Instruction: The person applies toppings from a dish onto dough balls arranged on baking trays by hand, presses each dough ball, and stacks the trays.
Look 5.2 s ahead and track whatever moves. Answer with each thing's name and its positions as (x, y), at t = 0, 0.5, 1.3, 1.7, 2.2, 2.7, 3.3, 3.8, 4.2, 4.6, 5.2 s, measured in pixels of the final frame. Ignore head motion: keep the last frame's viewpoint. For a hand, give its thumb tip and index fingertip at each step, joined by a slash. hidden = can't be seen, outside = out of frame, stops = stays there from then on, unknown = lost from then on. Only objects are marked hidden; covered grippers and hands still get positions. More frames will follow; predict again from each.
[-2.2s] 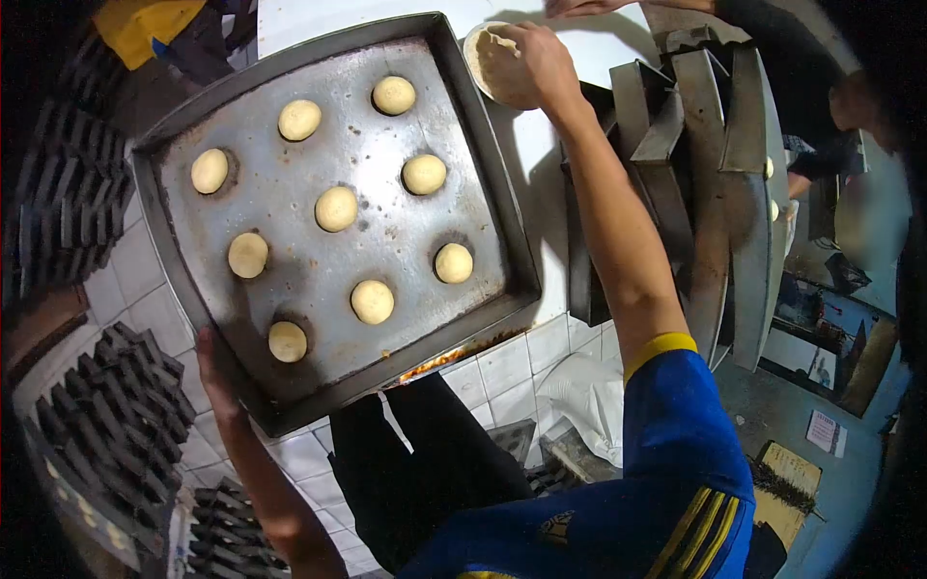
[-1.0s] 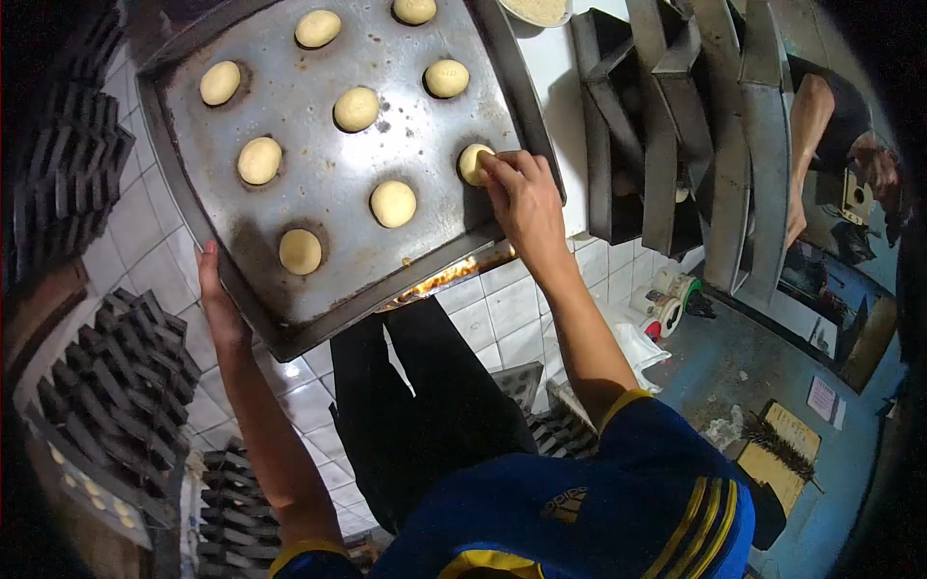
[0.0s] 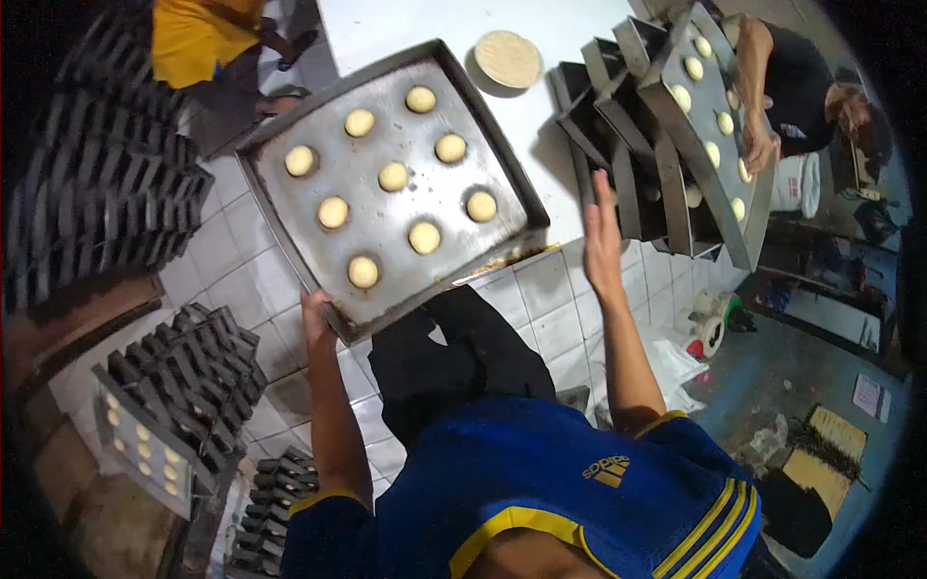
dark metal baking tray with nine dough balls: (392, 178) (311, 210) (190, 256) (139, 455) stops
shiny metal baking tray with nine dough balls: hidden (334, 558) (334, 558) (334, 558) (332, 560) (351, 557) (286, 251) (363, 190) (372, 180) (385, 173) (387, 167)
left hand: (325, 290)/(322, 274) (316, 415)/(297, 394) (234, 367)/(232, 363) (378, 527)/(377, 513) (386, 541)/(384, 534) (444, 528)/(437, 520) (297, 415)/(299, 411) (324, 323)/(316, 310) (327, 289)/(315, 283) (312, 288)/(298, 282) (320, 281)/(304, 280)
right hand: (592, 207)/(600, 174) (647, 64)/(620, 45) (552, 31)/(520, 38) (477, 49)/(452, 64) (422, 84)/(414, 97) (417, 110)/(411, 123) (507, 159)/(492, 161) (520, 52)/(522, 47) (504, 51)/(509, 48) (414, 140)/(411, 136) (378, 180)/(364, 152)

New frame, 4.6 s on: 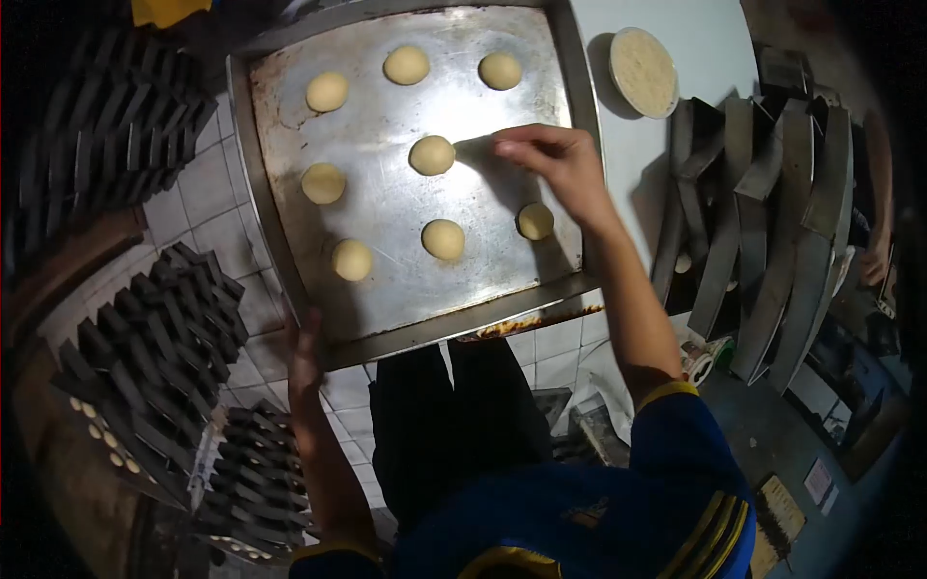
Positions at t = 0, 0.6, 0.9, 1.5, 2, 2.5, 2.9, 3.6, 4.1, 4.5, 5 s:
left hand: (311, 318)/(293, 291) (322, 311)/(300, 290) (298, 298)/(292, 277) (289, 279)/(302, 267) (291, 280)/(304, 261) (290, 280)/(305, 263) (290, 279)/(305, 266) (290, 279)/(307, 263) (292, 281)/(300, 267) (292, 280)/(295, 264) (293, 279)/(291, 261)
right hand: (505, 153)/(499, 141) (431, 197)/(419, 148) (412, 200)/(415, 140) (638, 88)/(639, 81) (616, 115)/(610, 106) (536, 155)/(538, 122) (508, 165)/(535, 113) (639, 67)/(646, 66) (521, 53)/(520, 38) (483, 84)/(495, 53) (511, 61)/(522, 27)

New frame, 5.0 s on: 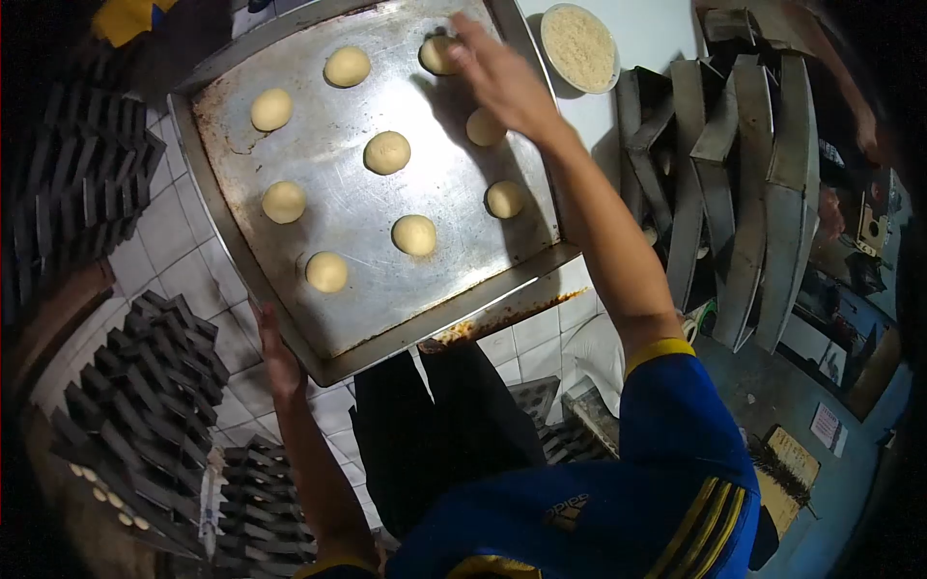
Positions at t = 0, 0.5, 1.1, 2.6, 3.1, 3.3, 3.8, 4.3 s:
shiny metal baking tray with nine dough balls: (387, 153) (388, 153) (388, 153) (389, 152) (387, 154) (384, 155) (361, 160) (392, 152)
right hand: (453, 55)/(461, 21) (582, 38)/(587, 33) (354, 49)/(356, 44) (586, 36)/(590, 30) (323, 79)/(326, 70) (251, 111)/(254, 101) (265, 134)/(254, 100) outside

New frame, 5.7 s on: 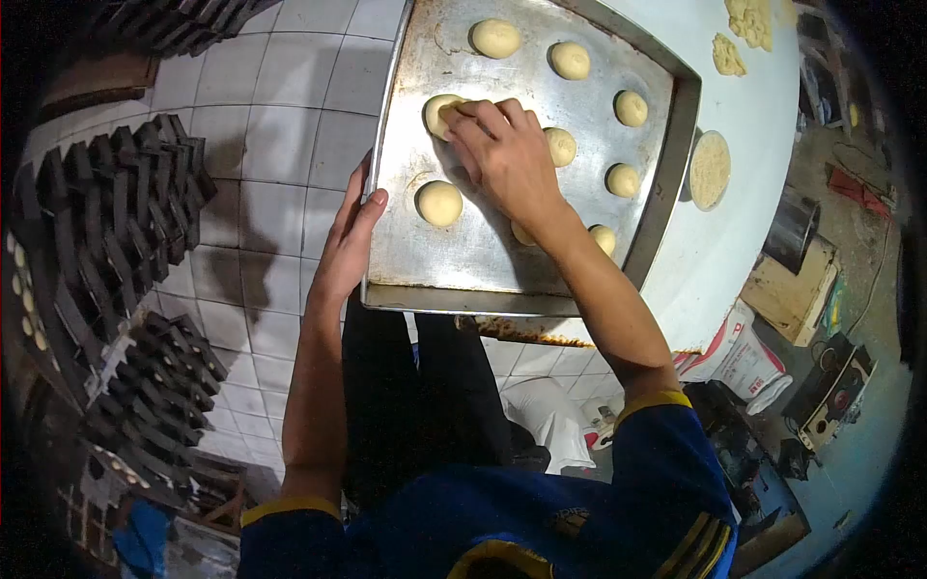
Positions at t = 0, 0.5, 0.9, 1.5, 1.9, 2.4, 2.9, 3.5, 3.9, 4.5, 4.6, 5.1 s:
shiny metal baking tray with nine dough balls: (555, 148) (556, 148) (555, 148) (555, 149) (553, 152) (555, 152) (557, 151) (596, 192) (627, 256) (619, 234) (619, 231) (598, 180)
right hand: (455, 144)/(450, 115) (448, 165)/(455, 100) (724, 174)/(729, 170) (694, 190)/(689, 184) (458, 224)/(458, 208) (451, 252)/(443, 205) (503, 245)/(517, 183) (604, 430)/(615, 414) (546, 433)/(548, 424) (551, 420)/(553, 410) (551, 417)/(553, 406) (726, 348)/(725, 333)

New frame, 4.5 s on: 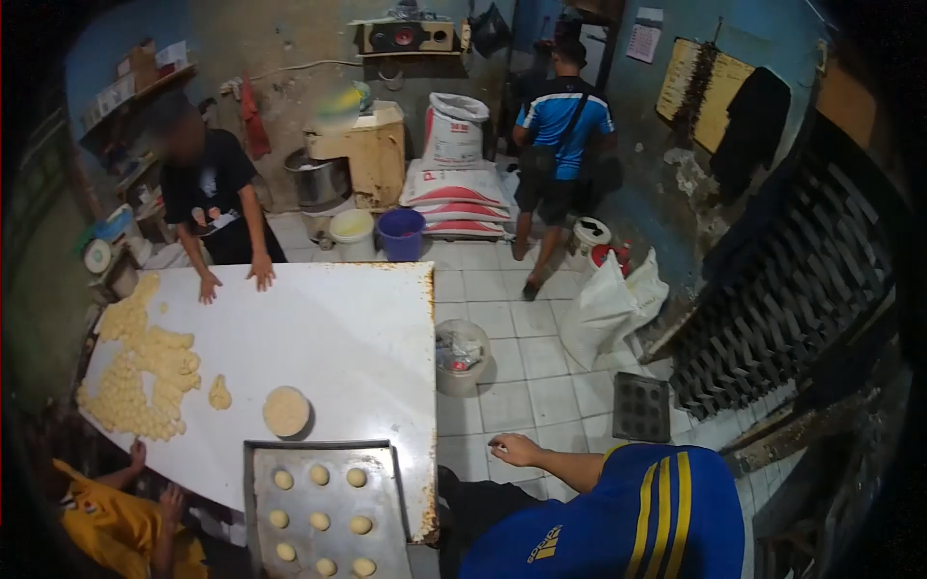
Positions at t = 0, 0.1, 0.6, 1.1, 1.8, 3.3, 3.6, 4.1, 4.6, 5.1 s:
shiny metal baking tray with nine dough balls: (320, 521) (320, 521) (321, 522) (347, 528) (333, 512) (325, 508) (334, 518) (333, 519) (329, 516) (329, 512)
left hand: (346, 522)/(338, 520) (340, 528)/(334, 525) (331, 566)/(330, 562) outside outside outside outside stops
right hand: (490, 452)/(489, 445) (488, 453)/(487, 446) (342, 411)/(339, 405) (279, 420)/(278, 420) (278, 415)/(276, 410) (324, 492)/(306, 494) (282, 410)/(282, 405) (297, 420)/(299, 418) (350, 469)/(345, 472) (366, 492)/(337, 475)

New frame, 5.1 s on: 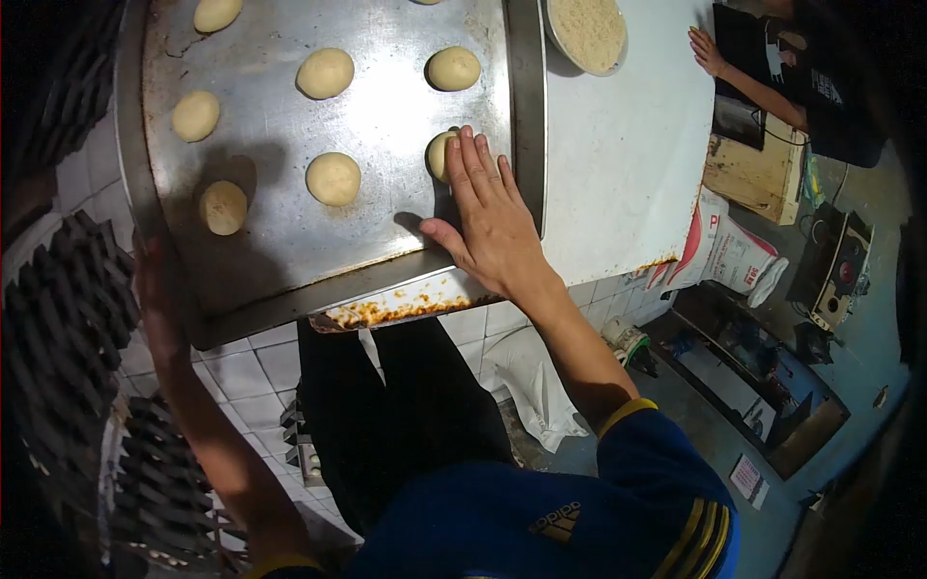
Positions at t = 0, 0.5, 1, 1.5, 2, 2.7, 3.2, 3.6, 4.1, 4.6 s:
shiny metal baking tray with nine dough balls: (324, 74) (324, 89) (286, 117) (81, 230) hidden hidden hidden hidden hidden hidden
stained metal baking tray with nine dough balls: hidden hidden outside outside outside outside (163, 569) (161, 554) outside (250, 205)
left hand: (150, 257)/(147, 237) (169, 258)/(161, 234) (178, 350)/(158, 313) (220, 556)/(168, 529) unknown
right hand: (426, 222)/(463, 140) (508, 186)/(537, 116) (752, 280)/(744, 232) (719, 100)/(676, 47) (238, 64)/(256, 30) unknown

